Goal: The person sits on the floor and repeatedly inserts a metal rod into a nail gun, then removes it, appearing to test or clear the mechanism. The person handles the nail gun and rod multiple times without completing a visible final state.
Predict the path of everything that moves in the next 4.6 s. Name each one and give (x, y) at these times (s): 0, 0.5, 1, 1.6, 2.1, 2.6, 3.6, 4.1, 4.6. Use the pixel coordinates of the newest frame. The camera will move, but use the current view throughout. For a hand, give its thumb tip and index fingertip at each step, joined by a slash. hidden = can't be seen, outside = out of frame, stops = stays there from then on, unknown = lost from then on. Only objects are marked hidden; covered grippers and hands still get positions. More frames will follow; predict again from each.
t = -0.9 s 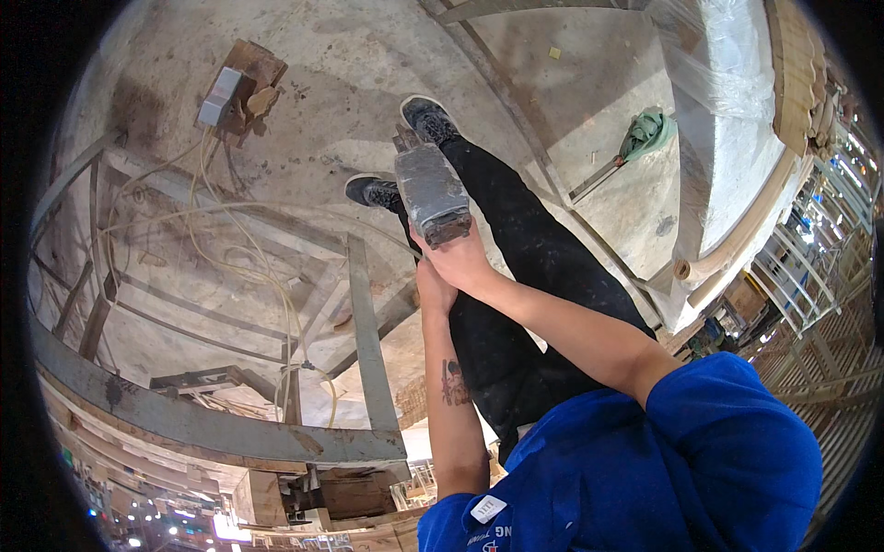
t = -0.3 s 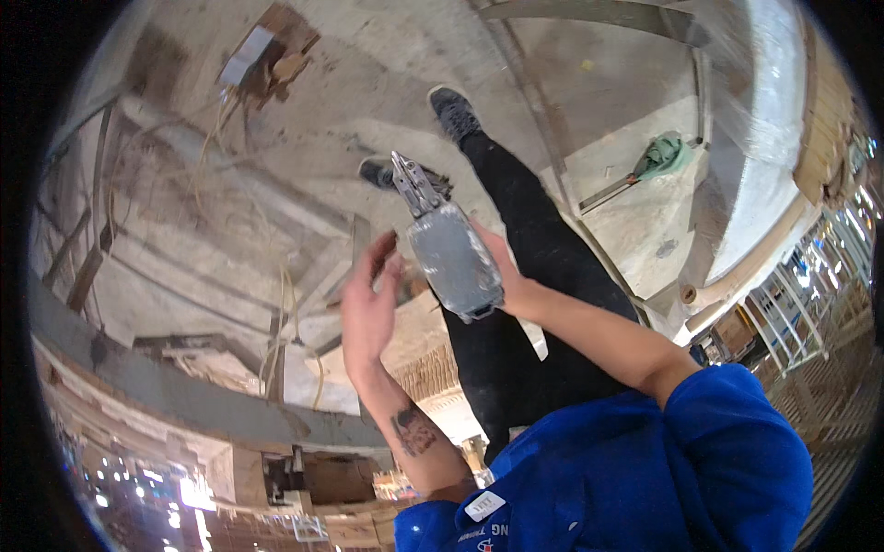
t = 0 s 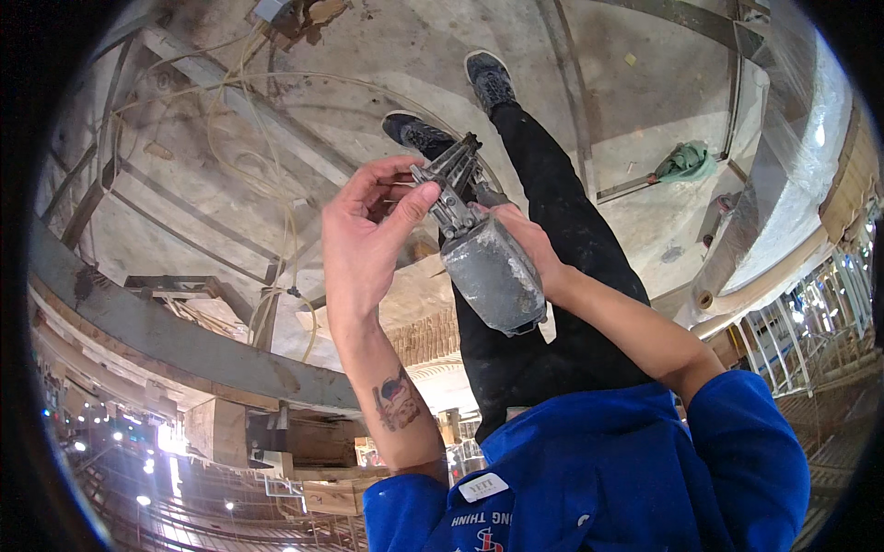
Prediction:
grey pneumatic nail gun: (479, 246) (478, 246) (484, 147) (495, 113) (502, 124) (385, 521) (566, 500) (579, 451) (562, 521)
beige air hose with coupler: (380, 91) (380, 91) (380, 91) (380, 91) (319, 276) (349, 327) (381, 466) (423, 515) (409, 485)
left hand: (429, 183)/(418, 166) (401, 168)/(415, 168) (424, 203)/(428, 194) (438, 213)/(430, 197) (523, 225)/(461, 199) (485, 365)/(468, 296) (526, 444)/(528, 434) (551, 460)/(541, 447) (540, 465)/(516, 456)
right hand: (477, 273)/(465, 199) (479, 277)/(467, 200) (465, 174)/(468, 159) (483, 107)/(485, 92) (533, 84)/(535, 78) (407, 94)/(468, 109) (541, 346)/(552, 357) (544, 308)/(554, 314) (508, 387)/(520, 364)

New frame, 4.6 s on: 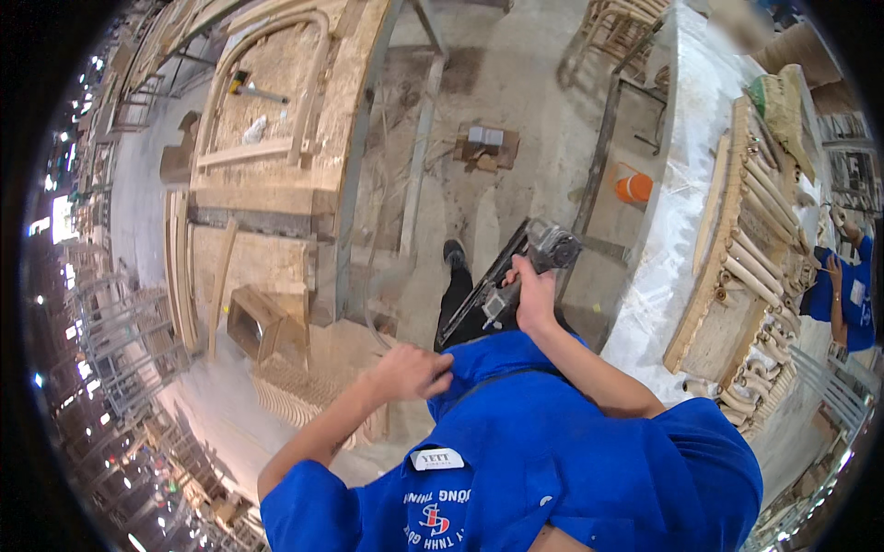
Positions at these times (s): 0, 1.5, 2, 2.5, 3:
grey pneumatic nail gun: (522, 273) (650, 347) (644, 347) (634, 347) (634, 347)
beige air hose with coupler: (373, 326) (408, 276) (390, 315) (386, 300) (409, 259)
left hand: (449, 385)/(436, 375) (429, 378)/(413, 367) (424, 377)/(406, 372) (440, 386)/(431, 378) (412, 351)/(427, 355)
right hand: (513, 257)/(518, 257) (623, 324)/(661, 323) (610, 309)/(644, 301) (380, 298)/(391, 314) (399, 274)/(410, 287)

